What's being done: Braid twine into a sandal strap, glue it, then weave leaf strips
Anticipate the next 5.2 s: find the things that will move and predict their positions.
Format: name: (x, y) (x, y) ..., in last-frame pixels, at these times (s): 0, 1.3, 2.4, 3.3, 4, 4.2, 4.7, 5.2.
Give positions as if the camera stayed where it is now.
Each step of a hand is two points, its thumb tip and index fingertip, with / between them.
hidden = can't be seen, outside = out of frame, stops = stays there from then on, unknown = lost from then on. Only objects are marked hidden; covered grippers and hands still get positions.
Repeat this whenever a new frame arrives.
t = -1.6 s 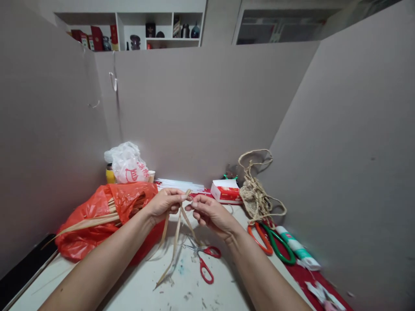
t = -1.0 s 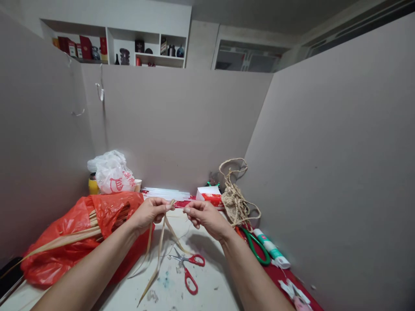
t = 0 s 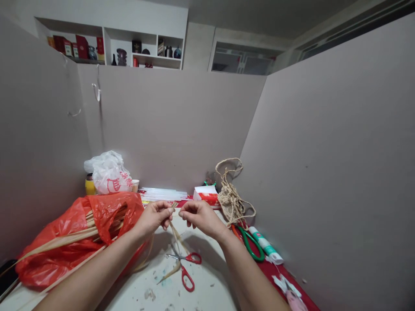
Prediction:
bunch of tan leaf strips: (172, 226) (177, 234) (184, 229) (182, 232) (173, 222) (169, 211) (175, 227) (176, 223)
left hand: (177, 209)/(172, 212) (181, 217)/(176, 222) (184, 215)/(181, 220) (183, 236)/(179, 244) (174, 212)/(176, 216) (171, 216)/(175, 216) (174, 207)/(176, 205) (164, 193)/(159, 185)
right hand: (180, 213)/(181, 218) (184, 213)/(184, 219) (186, 217)/(187, 223) (185, 228)/(185, 234) (177, 214)/(179, 221) (175, 207)/(179, 220) (178, 205)/(180, 215) (182, 202)/(184, 209)

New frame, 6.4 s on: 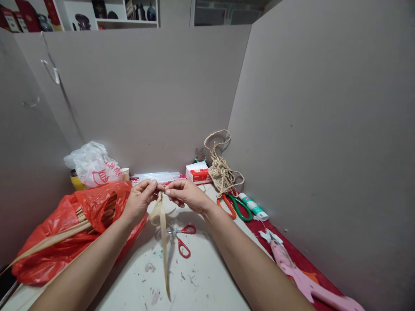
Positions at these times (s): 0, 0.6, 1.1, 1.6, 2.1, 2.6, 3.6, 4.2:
bunch of tan leaf strips: (161, 214) (163, 218) (161, 223) (159, 221) (156, 222) (160, 220) (166, 226) (153, 215)
left hand: (157, 183)/(159, 188) (166, 192)/(163, 189) (166, 196)/(164, 199) (165, 190)/(162, 193) (167, 191)/(163, 194) (164, 193)/(158, 189) (163, 194)/(165, 195) (157, 186)/(152, 184)
right hand: (165, 192)/(167, 195) (168, 186)/(173, 192) (164, 193)/(168, 197) (164, 189)/(163, 187) (165, 189)/(167, 192) (166, 190)/(164, 189) (164, 194)/(164, 193) (170, 189)/(169, 192)

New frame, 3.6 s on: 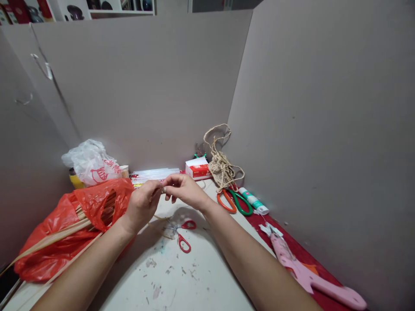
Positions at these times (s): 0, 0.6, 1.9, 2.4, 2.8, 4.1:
bunch of tan leaf strips: (165, 223) (152, 212) (165, 221) (168, 222) (162, 218) (164, 216)
left hand: (161, 191)/(164, 191) (156, 183)/(150, 181) (170, 195)/(168, 197) (165, 202)/(164, 201) (158, 195)/(153, 194) (159, 201)/(157, 197)
right hand: (163, 190)/(163, 189) (169, 186)/(168, 189) (167, 187)/(170, 185) (160, 190)/(161, 191) (155, 186)/(156, 185) (156, 186)/(158, 186)

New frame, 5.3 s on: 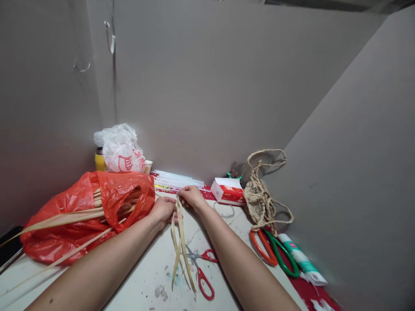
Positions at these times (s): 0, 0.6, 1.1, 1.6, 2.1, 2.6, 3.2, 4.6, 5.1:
bunch of tan leaf strips: (178, 230) (179, 230) (181, 232) (183, 234) (180, 230) (179, 231) (183, 230) (177, 220) (184, 222)
left hand: (177, 210)/(177, 201) (181, 210)/(180, 205) (183, 208)/(182, 208) (182, 203)/(181, 208) (180, 201)/(179, 203) (182, 202)/(175, 204) (184, 203)/(177, 205) (187, 207)/(190, 210) (185, 197)/(182, 202)

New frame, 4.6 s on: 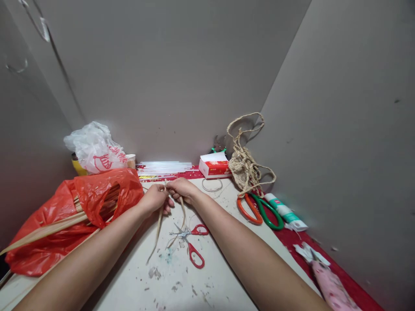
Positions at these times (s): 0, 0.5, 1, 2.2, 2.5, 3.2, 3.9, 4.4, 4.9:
bunch of tan leaf strips: (166, 207) (172, 207) (173, 207) (157, 214) (162, 202) (158, 206) (168, 204) (169, 202) (173, 201)
left hand: (172, 193)/(175, 195) (169, 184)/(167, 189) (168, 191)/(166, 193) (168, 189)/(161, 190) (166, 189)/(166, 191) (165, 192)/(165, 193) (171, 196)/(170, 191) (168, 193)/(169, 190) (168, 193)/(169, 194)
right hand: (163, 185)/(163, 186) (164, 184)/(162, 187) (165, 190)/(170, 195) (163, 207)/(164, 209) (171, 180)/(173, 187) (164, 189)/(170, 194) stops

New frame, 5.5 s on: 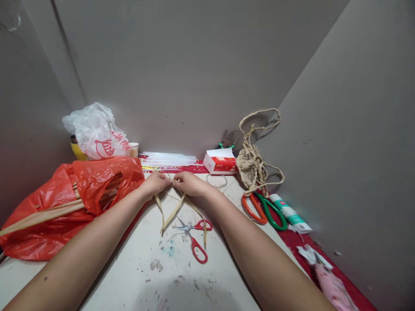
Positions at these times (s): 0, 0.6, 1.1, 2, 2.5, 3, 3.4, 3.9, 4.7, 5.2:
bunch of tan leaf strips: (174, 200) (173, 201) (166, 201) (164, 194) (166, 194) (170, 189) (173, 194) (175, 196) (176, 200) (173, 205)
small red-handled scissors: (196, 236) (196, 236) (196, 236) (196, 236) (196, 236) (198, 240) (200, 243) stops

